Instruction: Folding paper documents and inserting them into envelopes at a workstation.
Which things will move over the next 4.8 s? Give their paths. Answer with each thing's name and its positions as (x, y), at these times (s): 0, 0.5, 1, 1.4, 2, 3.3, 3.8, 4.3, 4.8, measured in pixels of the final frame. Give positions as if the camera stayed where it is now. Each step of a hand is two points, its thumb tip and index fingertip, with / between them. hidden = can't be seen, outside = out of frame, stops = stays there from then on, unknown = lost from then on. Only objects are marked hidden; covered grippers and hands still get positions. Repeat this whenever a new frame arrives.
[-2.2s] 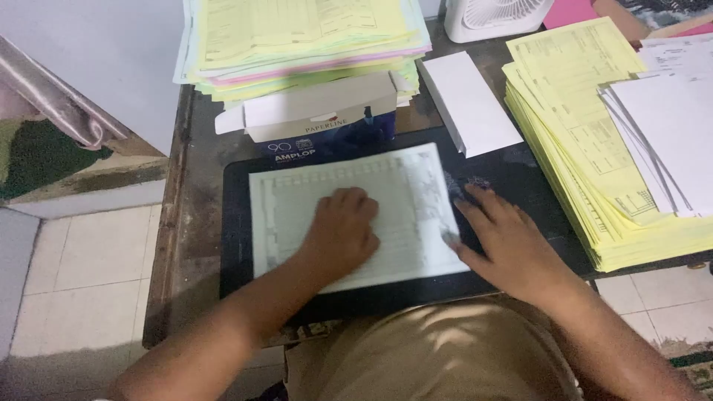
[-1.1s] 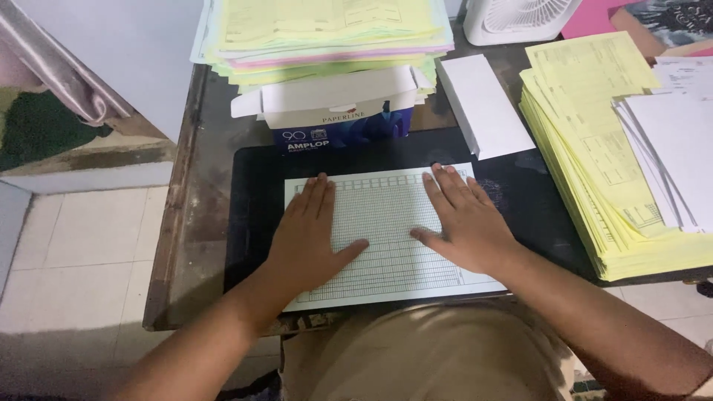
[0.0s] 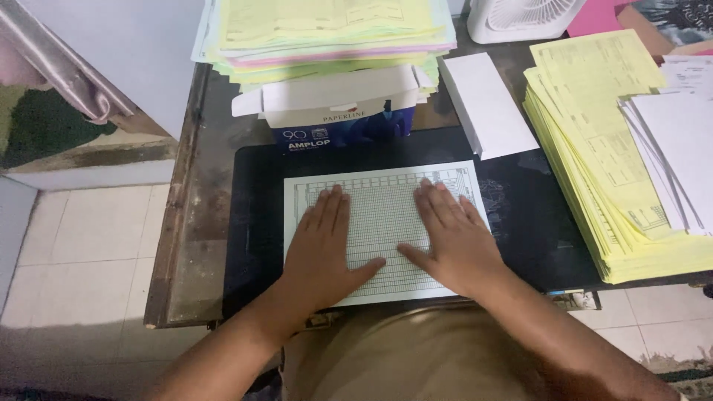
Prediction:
pale green grid sheet: (384, 234) (386, 233) (372, 231) (377, 230) (376, 230) (376, 231) (377, 231) (381, 234) (409, 231)
left hand: (384, 262)/(348, 199) (351, 268)/(310, 204) (369, 249)/(339, 193) (381, 245)/(350, 202) (377, 250)/(331, 202) (378, 251)/(338, 201) (378, 251)/(334, 202) (382, 256)/(332, 203) (410, 252)/(363, 197)
right hand: (396, 246)/(415, 195) (437, 239)/(463, 194) (437, 215)/(436, 178) (388, 235)/(398, 193) (392, 237)/(411, 189) (392, 240)/(418, 185) (395, 239)/(416, 190) (399, 243)/(420, 193) (425, 239)/(450, 193)

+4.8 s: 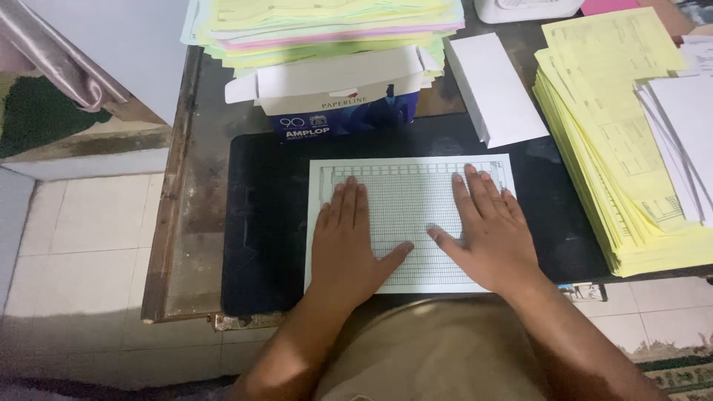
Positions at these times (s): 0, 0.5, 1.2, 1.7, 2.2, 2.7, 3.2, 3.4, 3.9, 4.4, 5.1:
pale green grid sheet: (411, 223) (411, 221) (411, 221) (433, 214) (431, 216) (428, 214) (417, 249) (405, 253) (395, 172) outside outside
left hand: (412, 244)/(364, 187) (410, 243)/(361, 187) (379, 243)/(316, 191) (372, 245)/(317, 175) (421, 242)/(405, 173) (395, 235)/(361, 172) (330, 313)/(345, 271) (304, 312)/(325, 284) (239, 173)/(244, 158) outside (206, 51)/(224, 11)
right hand: (429, 231)/(455, 183) (427, 228)/(450, 179) (431, 225)/(471, 174) (494, 200)/(519, 152) (459, 207)/(475, 161) (460, 215)/(478, 173) (510, 318)/(480, 250) (524, 303)/(491, 274) (578, 147)/(554, 125) outside (404, 21)/outside

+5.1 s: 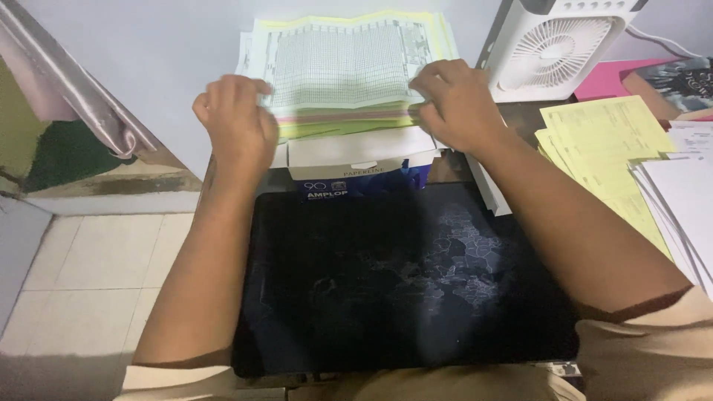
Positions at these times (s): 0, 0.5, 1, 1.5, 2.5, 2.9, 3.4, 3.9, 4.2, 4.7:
white envelope: (492, 192) (492, 192) (498, 156) (548, 126) (404, 211) (524, 143) (555, 119) (570, 95) (457, 82) (336, 141)
left hand: (249, 122)/(270, 92) (311, 152)/(317, 131) (392, 232)/(394, 228) (393, 220)/(404, 205) (373, 200)/(369, 180) (350, 183)/(333, 145) (352, 188)/(335, 154) (348, 184)/(340, 152) (350, 179)/(342, 153) (351, 180)/(342, 155)
right hand: (424, 104)/(415, 84) (492, 99)/(490, 74) (485, 184)/(491, 160) (528, 139)/(535, 129) (442, 187)/(436, 184) (534, 144)/(535, 141) (531, 145)/(529, 136) (531, 130)/(544, 119) (468, 97)/(480, 113) (397, 107)/(373, 105)

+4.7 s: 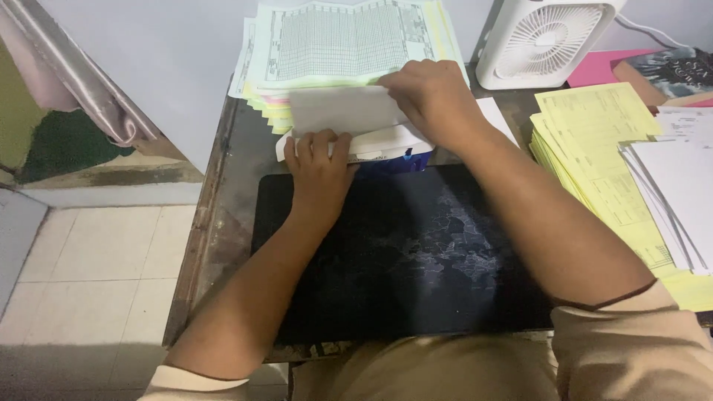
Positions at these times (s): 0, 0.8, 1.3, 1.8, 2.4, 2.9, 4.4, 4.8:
white envelope: (496, 123) (496, 123) (503, 138) (519, 140) (490, 171) (498, 175) (498, 70) (375, 100)
left hand: (354, 164)/(346, 138) (354, 170)/(346, 131) (357, 173)/(357, 132) (361, 174)/(363, 134) (351, 169)/(341, 129) (351, 171)/(343, 136) stops
right hand: (400, 89)/(377, 87) (409, 132)/(404, 127) (479, 171)/(487, 146) (495, 148)/(480, 143) (460, 165)/(474, 163) (478, 157)/(492, 161) (518, 41)/(521, 40) (416, 65)/(406, 63)

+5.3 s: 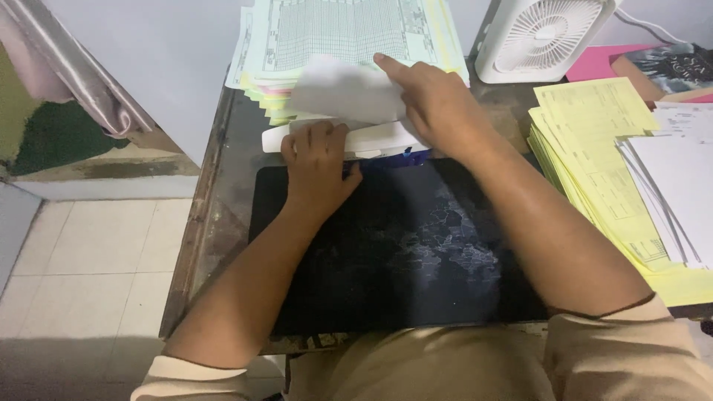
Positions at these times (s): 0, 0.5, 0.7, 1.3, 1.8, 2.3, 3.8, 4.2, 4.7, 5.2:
white envelope: (349, 91) (338, 116) (336, 119) hidden hidden hidden hidden hidden hidden hidden
white envelope: (684, 196) (684, 196) (684, 196) (684, 196) (684, 196) (684, 196) (651, 106) (384, 106) (408, 150) (412, 148)
blue and white envelope box: (356, 140) (357, 140) (354, 140) (359, 135) (364, 136) (377, 134) (430, 141) (384, 139) stops
left hand: (354, 164)/(342, 130) (351, 167)/(345, 131) (351, 168)/(345, 131) (353, 162)/(345, 131) (354, 161)/(346, 121) (363, 165)/(346, 107) (381, 173)/(368, 122) (380, 169)/(401, 151) (392, 181)/(387, 185) (383, 173)/(384, 134)
right hand: (410, 98)/(381, 56) (388, 105)/(359, 104) (391, 107)/(362, 106) (423, 104)/(414, 97) (402, 119)/(406, 72) (386, 154)/(395, 101) (698, 160)/(699, 156) (441, 142)/(436, 127) (420, 169)/(414, 149) (419, 177)/(412, 152)

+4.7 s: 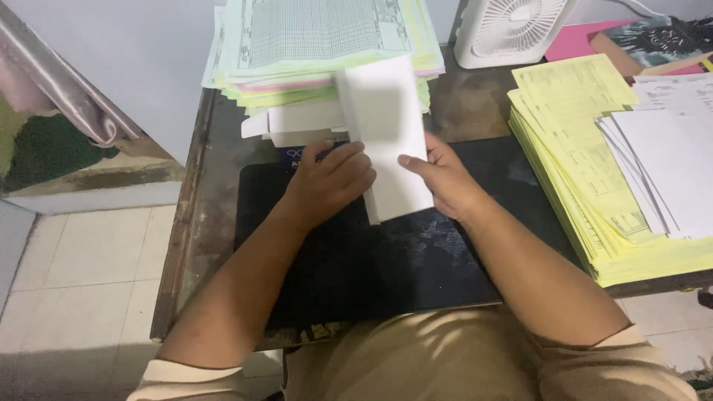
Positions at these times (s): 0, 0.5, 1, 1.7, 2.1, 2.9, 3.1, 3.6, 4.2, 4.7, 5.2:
white envelope: (385, 139) (389, 137) (389, 143) (461, 81) (494, 87) (474, 114) stops
folded yellow form: hidden hidden (354, 137) (344, 140) (348, 151) (364, 145) (361, 148) (364, 159) (378, 159) (396, 151) (412, 228)
left hand: (372, 172)/(368, 175) (362, 163)/(359, 124) (368, 169)/(348, 146) (325, 137)/(332, 147) (325, 138)/(337, 145) (362, 154)/(353, 153) (364, 163)/(354, 156) (368, 173)/(354, 161) (363, 158)/(359, 154) (361, 161)/(356, 143) (338, 214)/(343, 217)
right hand: (399, 157)/(393, 138) (399, 166)/(391, 141) (393, 177)/(387, 149) (507, 114)/(541, 75) (524, 133)/(524, 84) (381, 182)/(389, 145) (373, 195)/(384, 147) (382, 190)/(379, 146) (404, 172)/(379, 164) (422, 168)/(414, 165) (485, 206)/(457, 206)

